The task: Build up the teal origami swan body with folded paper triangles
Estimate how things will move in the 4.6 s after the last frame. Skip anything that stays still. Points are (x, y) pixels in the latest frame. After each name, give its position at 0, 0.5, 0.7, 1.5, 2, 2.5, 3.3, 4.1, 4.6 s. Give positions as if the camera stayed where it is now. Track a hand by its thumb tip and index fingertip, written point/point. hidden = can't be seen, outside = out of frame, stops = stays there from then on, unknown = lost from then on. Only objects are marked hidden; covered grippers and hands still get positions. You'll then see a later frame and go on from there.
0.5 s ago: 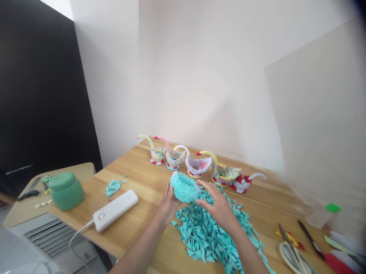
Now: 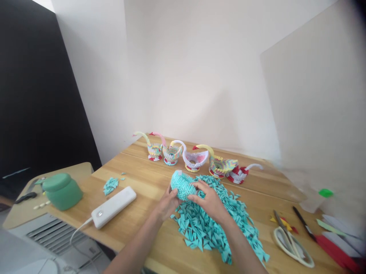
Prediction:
teal origami swan body: (184, 186) (182, 184) (179, 183) (187, 175) (186, 182) (179, 184) (173, 183) stops
teal folded paper triangle: hidden hidden hidden hidden (211, 192) (211, 192) (205, 195) stops
left hand: (177, 188)/(182, 179) (179, 188)/(175, 174) (182, 191)/(173, 172) (183, 176)/(180, 167) (180, 179)/(182, 175) (179, 192)/(173, 173) (201, 196)/(204, 195) (203, 195)/(203, 197) (201, 194)/(201, 192)
right hand: (189, 193)/(188, 186) (191, 187)/(190, 187) (186, 185)/(184, 181) (219, 194)/(213, 191) (211, 193)/(207, 190) (214, 192)/(211, 189) (209, 194)/(206, 191) (207, 197)/(203, 194) (208, 197)/(206, 192)

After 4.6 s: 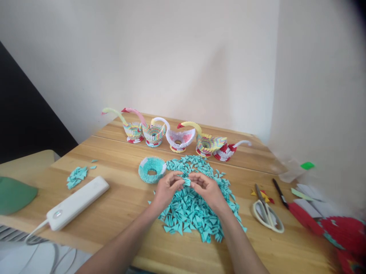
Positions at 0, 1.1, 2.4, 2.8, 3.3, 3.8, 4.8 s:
teal origami swan body: (152, 170) (152, 170) (149, 171) (151, 160) (169, 175) stops
teal folded paper triangle: (187, 182) (194, 178) (166, 165) (171, 158) (192, 171) (186, 177) (185, 176)
right hand: (190, 183)/(189, 177) (195, 180)/(194, 176) (166, 159)/(169, 159) (179, 156)/(180, 153) (194, 170)/(194, 169) (189, 173)/(187, 178) (187, 175)/(186, 175)

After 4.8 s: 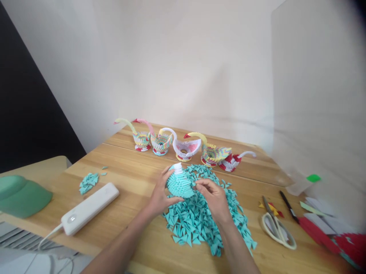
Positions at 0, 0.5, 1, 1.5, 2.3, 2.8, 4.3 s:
teal origami swan body: (180, 183) (181, 183) (180, 182) (175, 180) (170, 175) (166, 174) (180, 184)
left hand: (183, 199)/(173, 170) (183, 200)/(174, 171) (182, 199)/(173, 169) (177, 191)/(169, 167) (170, 180)/(161, 162) (164, 173)/(157, 161) (178, 187)/(172, 169)
right hand: (196, 184)/(195, 184) (196, 185)/(193, 186) (192, 185)/(192, 180) (185, 180)/(185, 184) (196, 169)/(192, 165) (204, 196)/(198, 193) (211, 188)/(212, 194)

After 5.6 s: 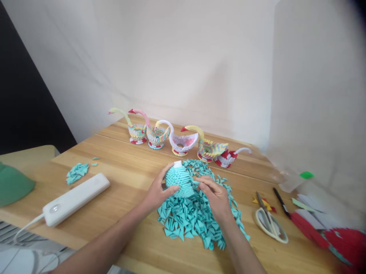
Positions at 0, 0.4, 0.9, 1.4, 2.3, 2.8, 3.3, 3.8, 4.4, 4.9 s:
teal origami swan body: (180, 180) (180, 181) (180, 181) (179, 180) (179, 180) (178, 179) (179, 181) (178, 179) (179, 179) (171, 169)
left hand: (179, 186)/(173, 165) (180, 188)/(175, 165) (179, 188)/(173, 164) (178, 187)/(173, 164) (179, 188)/(174, 164) (179, 187)/(175, 163) (180, 188)/(175, 165) (180, 187)/(175, 164) (180, 191)/(171, 163) (172, 176)/(160, 156)
right hand: (199, 183)/(195, 180) (197, 184)/(196, 183) (196, 184)/(195, 184) (196, 184)/(194, 184) (194, 184)/(193, 181) (194, 184)/(193, 179) (189, 184)/(190, 191) (188, 183)/(188, 188) (185, 189)/(184, 187) (218, 176)/(212, 171)

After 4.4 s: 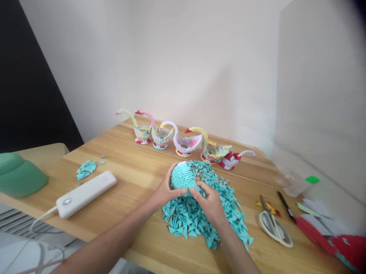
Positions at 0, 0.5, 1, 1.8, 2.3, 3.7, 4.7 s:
teal origami swan body: (184, 178) (176, 169) (177, 170) (178, 172) (182, 176) (185, 180) (188, 183)
left hand: (185, 190)/(176, 163) (178, 175)/(166, 156) (178, 175)/(167, 157) (181, 179)/(170, 160) (182, 182)/(173, 162) (186, 193)/(177, 163) (187, 199)/(183, 167)
right hand: (190, 188)/(189, 186) (222, 177)/(217, 172) (200, 190)/(195, 185) (203, 184)/(199, 179) (205, 180)/(203, 176) (205, 186)/(206, 185) (205, 185)/(203, 185)

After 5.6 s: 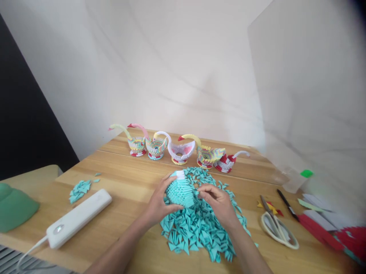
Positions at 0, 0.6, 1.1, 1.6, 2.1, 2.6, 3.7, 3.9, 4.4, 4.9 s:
teal origami swan body: (181, 190) (176, 186) (178, 187) (176, 185) (181, 190) (181, 191) (180, 190) stops
left hand: (182, 207)/(176, 177) (179, 200)/(170, 174) (180, 201)/(171, 173) (176, 195)/(168, 169) (180, 204)/(174, 175) (181, 204)/(174, 175) (181, 204)/(173, 173) (181, 206)/(175, 174) (181, 206)/(176, 174) (183, 201)/(173, 174)
right hand: (199, 191)/(198, 192) (197, 192)/(196, 192) (197, 191)/(195, 191) (198, 190)/(196, 191) (197, 192)/(194, 193) (195, 193)/(193, 194) (196, 191)/(197, 186) (196, 191)/(197, 186) (193, 194)/(193, 186) (188, 193)/(188, 194)

